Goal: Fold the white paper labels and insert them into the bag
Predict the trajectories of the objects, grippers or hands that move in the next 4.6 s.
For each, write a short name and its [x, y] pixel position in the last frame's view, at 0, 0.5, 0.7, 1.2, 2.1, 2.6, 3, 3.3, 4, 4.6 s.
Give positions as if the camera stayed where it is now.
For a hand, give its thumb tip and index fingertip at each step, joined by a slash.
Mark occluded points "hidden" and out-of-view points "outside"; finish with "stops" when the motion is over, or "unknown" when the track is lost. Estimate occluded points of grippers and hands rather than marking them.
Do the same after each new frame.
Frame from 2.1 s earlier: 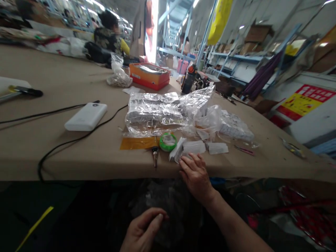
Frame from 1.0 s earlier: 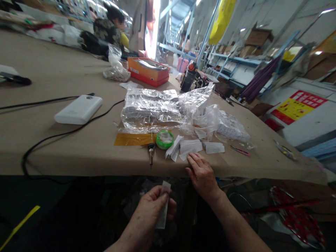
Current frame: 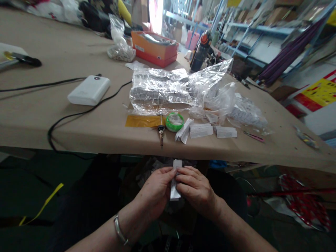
white paper label bunch: [175, 180] [172, 184] [172, 186] [171, 182] [167, 187] [171, 193] [166, 195] [166, 195] [160, 194] [162, 162]
left hand: [183, 172]/[184, 171] [181, 175]/[179, 175] [179, 176]/[178, 176] [177, 172]/[178, 173] [172, 174]/[172, 175] [177, 179]/[181, 187] [176, 183]/[176, 189] [175, 183]/[177, 186] [170, 177]/[171, 187] [161, 161]/[164, 161]
right hand: [180, 190]/[174, 192] [213, 150]/[220, 136] [223, 151]/[219, 145] [178, 195]/[172, 196] [172, 205]/[167, 197] [173, 175]/[177, 177] [173, 181]/[172, 169] [173, 182]/[168, 171] [165, 174]/[167, 176] [164, 157]/[164, 160]

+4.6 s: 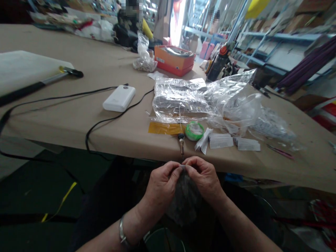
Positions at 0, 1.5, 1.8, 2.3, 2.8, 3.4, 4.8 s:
white paper label bunch: hidden hidden [204, 140] [202, 175] [194, 188] [202, 189] [200, 194]
left hand: [184, 169]/[186, 170] [179, 168]/[183, 171] [175, 175]/[179, 170] [204, 168]/[206, 172] [201, 175]/[201, 174] [207, 179]/[207, 176] [204, 180]/[206, 181]
right hand: [186, 166]/[185, 169] [190, 169]/[189, 163] [205, 157]/[206, 146] [208, 188]/[202, 186] [214, 160]/[216, 146] [208, 199]/[200, 199] [241, 179]/[238, 176]

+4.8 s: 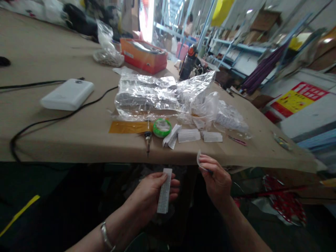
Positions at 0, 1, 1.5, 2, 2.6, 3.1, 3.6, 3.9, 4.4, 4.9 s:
white paper label bunch: [165, 190] [157, 191] [161, 204] [156, 202] [151, 200] [146, 196] [146, 170] [146, 166] [146, 163] [147, 169]
left hand: [170, 176]/[173, 177] [166, 174]/[166, 177] [172, 183]/[177, 190] [168, 183]/[170, 191] [163, 179]/[165, 184] [157, 179]/[159, 187] [147, 169]/[150, 168] [144, 165]/[148, 167] [143, 163]/[147, 164] [143, 167]/[148, 168]
right hand: [201, 169]/[199, 167] [163, 202]/[155, 201] [171, 197]/[159, 182] [162, 191]/[157, 172] [162, 185]/[159, 169] [151, 177]/[154, 181] [149, 166]/[150, 169] [148, 162]/[148, 165] [150, 160]/[149, 162] [154, 167]/[153, 161]

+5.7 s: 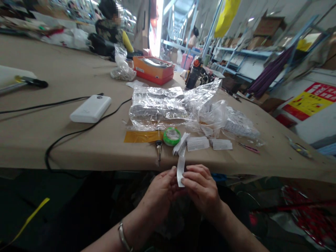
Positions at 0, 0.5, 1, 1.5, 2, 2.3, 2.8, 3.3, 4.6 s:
white paper label bunch: [181, 170] [176, 188] [180, 190] [179, 190] [178, 195] [178, 195] [175, 195] [174, 195] [170, 207]
left hand: [180, 169]/[184, 173] [182, 176]/[183, 176] [186, 178]/[188, 176] [186, 181]/[186, 180] [184, 181]/[183, 182] [183, 182]/[184, 183] [181, 184]/[182, 183] [179, 180]/[180, 183] [179, 190]/[181, 193]
right hand: [186, 186]/[180, 184] [191, 163]/[193, 149] [195, 186]/[188, 184] [183, 201]/[176, 203] [211, 161]/[215, 147] [225, 164]/[219, 159] [180, 205]/[173, 205] [178, 207]/[171, 208] [177, 196]/[174, 181]

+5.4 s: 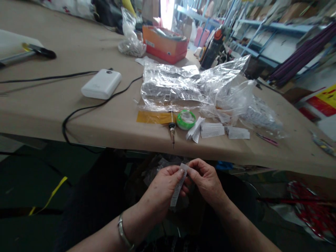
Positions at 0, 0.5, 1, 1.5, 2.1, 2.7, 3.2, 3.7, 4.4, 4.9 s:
white paper label bunch: [178, 185] [174, 160] [172, 153] [173, 151] hidden hidden hidden hidden hidden hidden
white paper label bunch: hidden hidden hidden hidden hidden [192, 158] [187, 173] [192, 171] [189, 175] [189, 176]
left hand: [189, 170]/[190, 175] [179, 162]/[181, 162] [172, 152]/[175, 154] [171, 151]/[175, 153] [167, 158]/[170, 155] [193, 153]/[194, 157] [193, 161]/[195, 162] [198, 162]/[199, 160] [196, 163]/[196, 163] [196, 164]/[196, 165]
right hand: [187, 168]/[187, 171] [178, 158]/[177, 161] [176, 151]/[174, 153] [176, 149]/[174, 152] [197, 148]/[196, 144] [198, 171]/[192, 171] [205, 147]/[206, 136] [198, 178]/[192, 179] [224, 155]/[228, 139] [236, 152]/[231, 149]

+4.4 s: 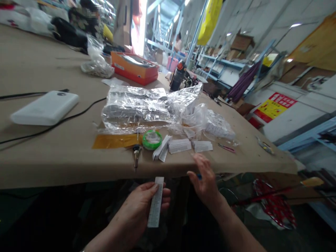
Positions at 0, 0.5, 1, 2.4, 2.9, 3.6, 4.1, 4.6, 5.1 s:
white paper label bunch: [156, 202] [156, 204] [151, 205] [144, 218] [140, 218] [137, 212] [135, 188] [134, 183] [135, 179]
left hand: [163, 186]/[164, 186] [163, 187]/[164, 188] [158, 190]/[160, 189] [155, 197]/[156, 204] [152, 196]/[155, 199] [148, 193]/[150, 199] [139, 189]/[143, 188] [132, 182]/[137, 182] [132, 178]/[137, 179]
right hand: [189, 172]/[191, 156] [202, 167]/[197, 164] [157, 213]/[151, 215] [154, 201]/[152, 182] [150, 201]/[146, 187] [145, 191]/[148, 193] [137, 185]/[139, 186] [137, 179]/[137, 181] [138, 176]/[138, 178]

